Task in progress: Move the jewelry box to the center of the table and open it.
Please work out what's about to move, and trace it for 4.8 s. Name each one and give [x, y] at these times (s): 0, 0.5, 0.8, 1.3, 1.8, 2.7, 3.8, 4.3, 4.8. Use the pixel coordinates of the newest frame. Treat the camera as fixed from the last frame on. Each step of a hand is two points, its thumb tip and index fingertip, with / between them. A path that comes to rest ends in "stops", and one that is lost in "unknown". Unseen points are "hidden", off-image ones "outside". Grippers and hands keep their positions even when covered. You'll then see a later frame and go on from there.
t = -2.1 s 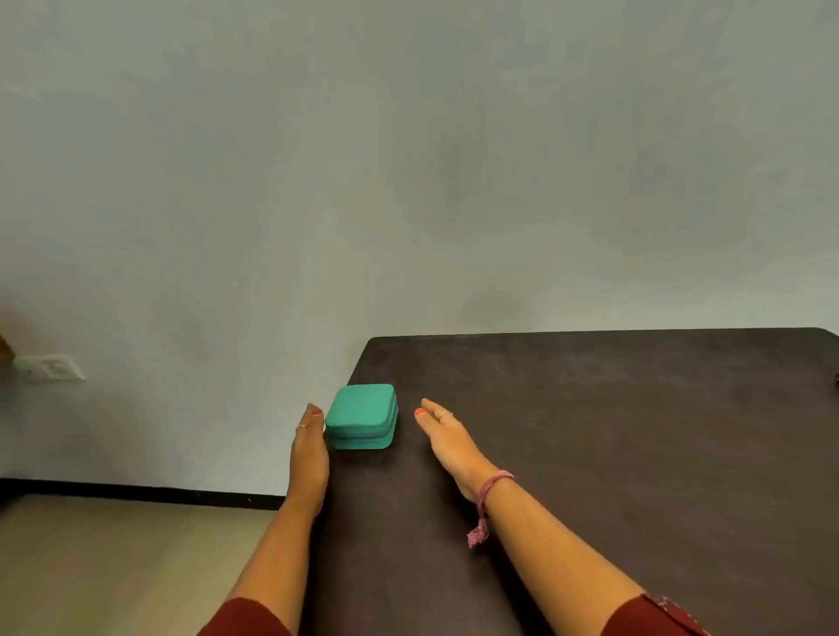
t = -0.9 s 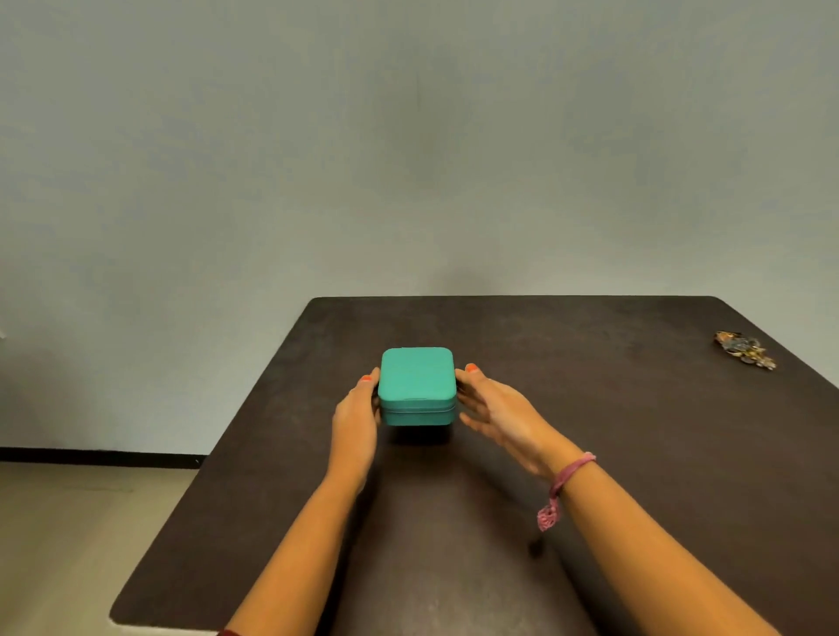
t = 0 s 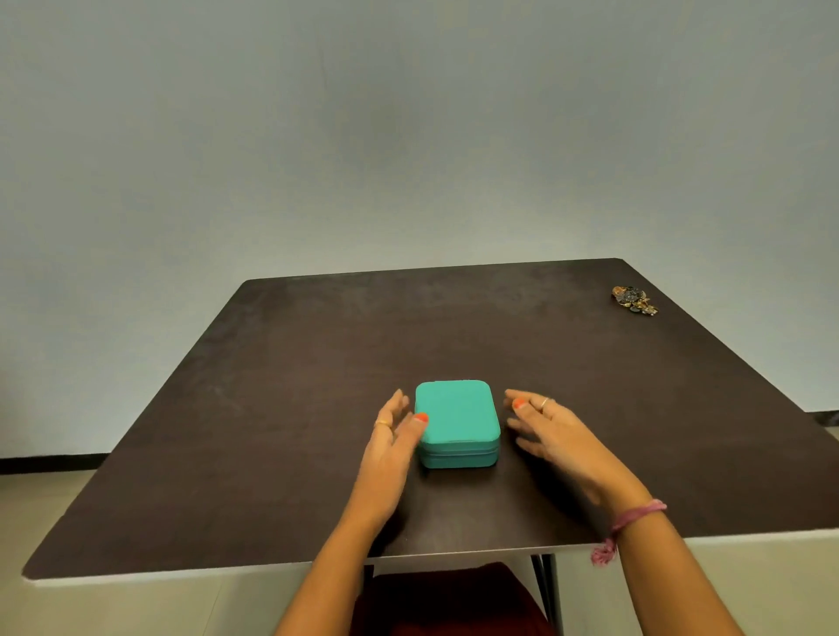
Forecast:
left hand: [428, 417]/[405, 388] [469, 468]/[441, 382] [469, 471]/[442, 384] [467, 470]/[441, 386] [468, 470]/[443, 387] [462, 490]/[412, 434] [399, 424]/[395, 428] [419, 388]/[426, 389] [404, 406]/[405, 370]
right hand: [512, 402]/[499, 388] [485, 392]/[461, 386] [479, 387]/[468, 394] [476, 383]/[463, 391] [512, 428]/[505, 434] [529, 412]/[525, 398] [477, 395]/[454, 382] [476, 395]/[454, 383] [457, 436]/[463, 370]

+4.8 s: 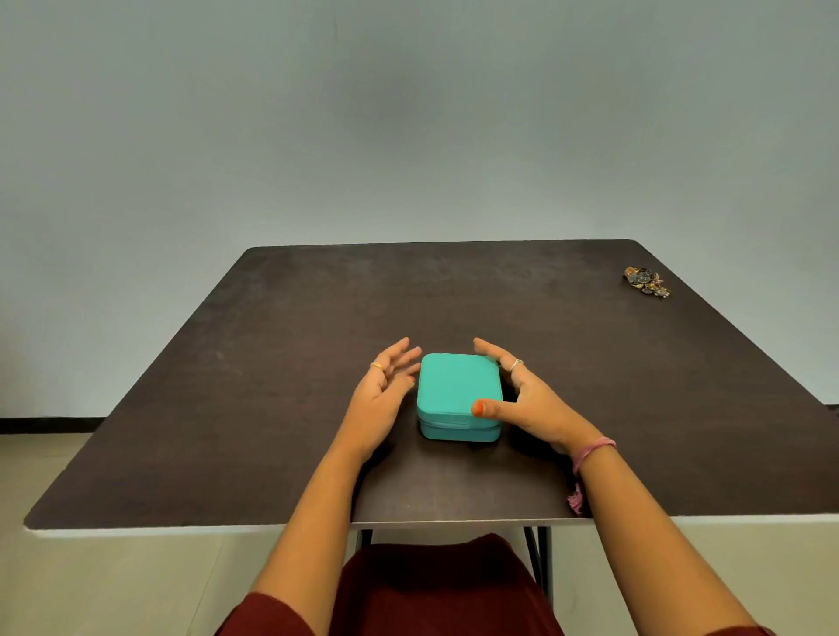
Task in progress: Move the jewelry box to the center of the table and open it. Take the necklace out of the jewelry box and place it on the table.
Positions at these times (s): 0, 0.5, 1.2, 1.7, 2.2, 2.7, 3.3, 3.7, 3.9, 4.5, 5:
teal jewelry box: [459, 396] [460, 397] [448, 379] [439, 375] [437, 372] [433, 372] [437, 374] [442, 382] stops
gold necklace with ring pendant: hidden hidden [462, 339] [462, 339] [454, 337] [451, 349] [467, 348] [481, 341] [494, 333] [521, 291] [525, 269]
left hand: [409, 376]/[410, 340] [411, 383]/[416, 346] [406, 388]/[420, 338] [404, 364]/[407, 334] [410, 384]/[405, 333] [406, 384]/[405, 334] [413, 382]/[409, 337] [407, 369]/[407, 339] [402, 363]/[412, 341] [444, 340]/[455, 292] [495, 390]/[516, 343]
right hand: [462, 406]/[470, 342] [483, 364]/[478, 346] [491, 305]/[460, 352] [469, 325]/[469, 322] [457, 324]/[462, 322] [457, 324]/[465, 328] [467, 288]/[468, 288] [494, 264]/[494, 263] [505, 246]/[506, 245] [539, 197]/[504, 194] [563, 173]/[521, 146]

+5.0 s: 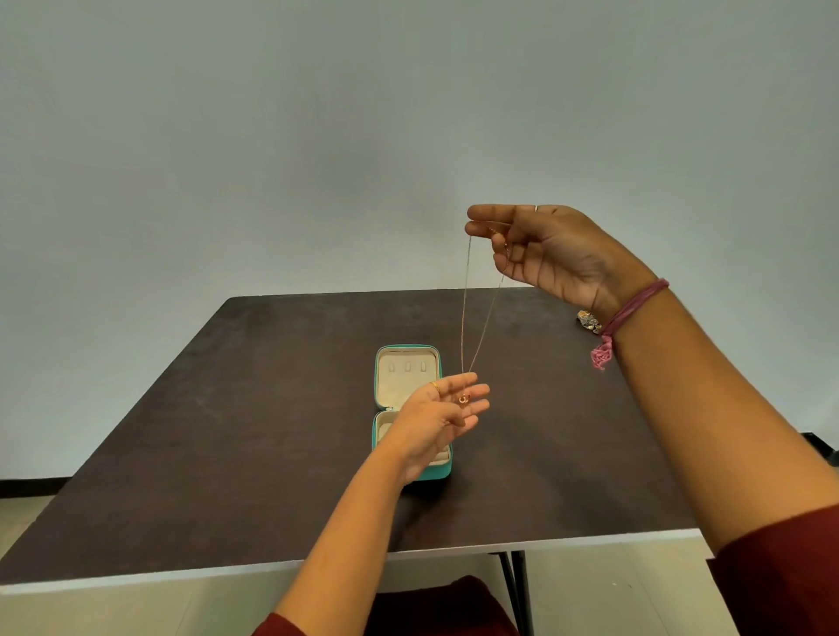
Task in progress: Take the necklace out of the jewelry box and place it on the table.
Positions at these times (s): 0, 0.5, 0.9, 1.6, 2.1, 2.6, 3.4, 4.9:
gold necklace with ring pendant: [476, 315] [487, 309] [499, 303] [509, 320] [512, 325] [508, 331] [508, 324] [496, 344]
left hand: [460, 422]/[478, 379] [472, 404]/[478, 382] [490, 410]/[492, 380] [479, 398]/[492, 380] [499, 407]/[502, 391] [480, 400]/[485, 385] [477, 403]/[482, 388] [468, 439]/[460, 422]
right hand: [503, 238]/[468, 218] [504, 219]/[475, 207] [511, 211]/[491, 195] [515, 233]/[490, 222] [511, 246]/[485, 240] [507, 257]/[483, 251] [513, 248]/[490, 241] [502, 260]/[483, 249]

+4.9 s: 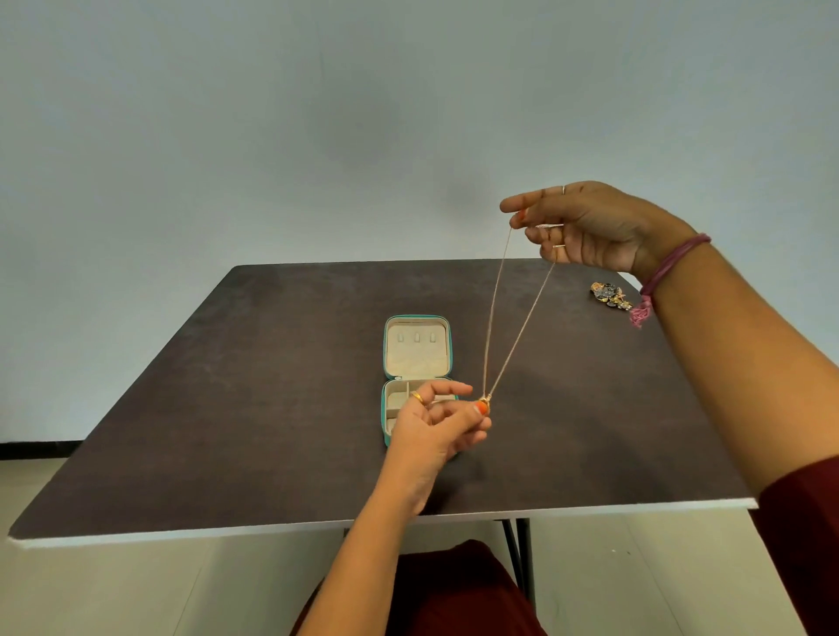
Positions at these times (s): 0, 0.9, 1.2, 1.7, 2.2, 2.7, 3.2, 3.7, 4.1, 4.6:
gold necklace with ring pendant: [514, 311] [509, 376] [499, 397] [490, 398] [491, 400] [491, 409] stops
left hand: [480, 408]/[472, 391] [510, 461]/[510, 457] [503, 467]/[509, 464] [503, 457]/[505, 458] [502, 459]/[504, 457] [420, 417]/[426, 412] [372, 404]/[372, 392] stops
right hand: [521, 223]/[500, 211] [501, 301]/[498, 295] [487, 337]/[483, 335] [476, 348]/[473, 344] [477, 347]/[471, 344] [487, 311]/[476, 310] [414, 383]/[417, 387] [410, 393]/[419, 395] [413, 393]/[411, 395] [407, 404]/[408, 400]

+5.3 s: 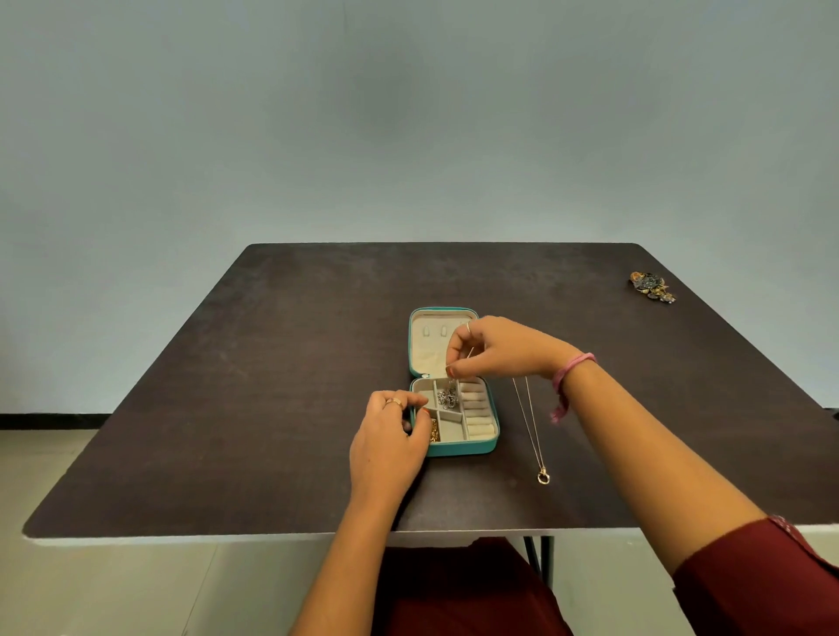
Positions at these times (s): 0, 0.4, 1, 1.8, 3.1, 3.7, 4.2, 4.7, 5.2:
silver necklace with oval pendant: [450, 392] [457, 359] [481, 334] [553, 306] [508, 295] [524, 305] [536, 285] [532, 280] [559, 291]
left hand: [423, 402]/[426, 395] [433, 410]/[430, 416] [421, 390]/[422, 387] [539, 159]/[554, 170] [502, 207]/[532, 205] [441, 218]/[461, 208] [410, 238]/[427, 225] [379, 239]/[391, 226] [416, 290]/[429, 274]
right hand: [449, 372]/[447, 366] [470, 297]/[471, 292] [487, 246]/[486, 242] [549, 137]/[542, 134] [515, 262]/[489, 265] [597, 221]/[575, 243] [635, 212]/[618, 226] [643, 240]/[647, 259] [676, 219]/[665, 226]

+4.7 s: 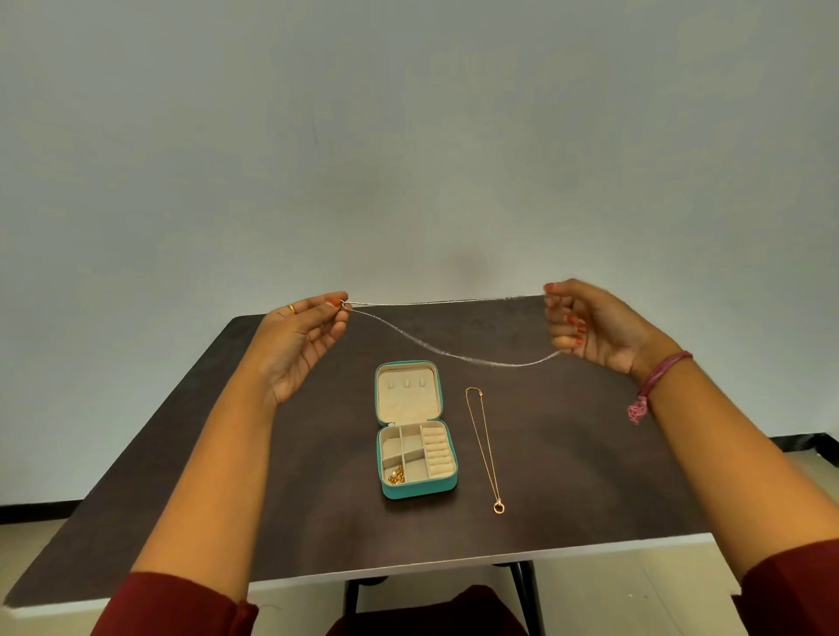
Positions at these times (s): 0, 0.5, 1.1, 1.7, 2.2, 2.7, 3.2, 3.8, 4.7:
silver necklace with oval pendant: [459, 329] [485, 337] [527, 327] [565, 396] [556, 412] [520, 414] [512, 422] [510, 420] [504, 417]
left hand: [336, 306]/[346, 295] [370, 344]/[382, 331] [441, 433]/[448, 426] [539, 513]/[537, 503] [560, 512]/[557, 506] [557, 500]/[548, 501] [549, 498]/[540, 494] [546, 498]/[536, 494] [353, 444]/[356, 444]
right hand: [541, 293]/[548, 307] [565, 275]/[557, 281] [605, 227]/[601, 236] [569, 284]/[588, 277] [547, 318]/[536, 318] [494, 343]/[490, 335] [484, 359]/[483, 360] [482, 362]/[481, 358] [473, 353]/[462, 348]

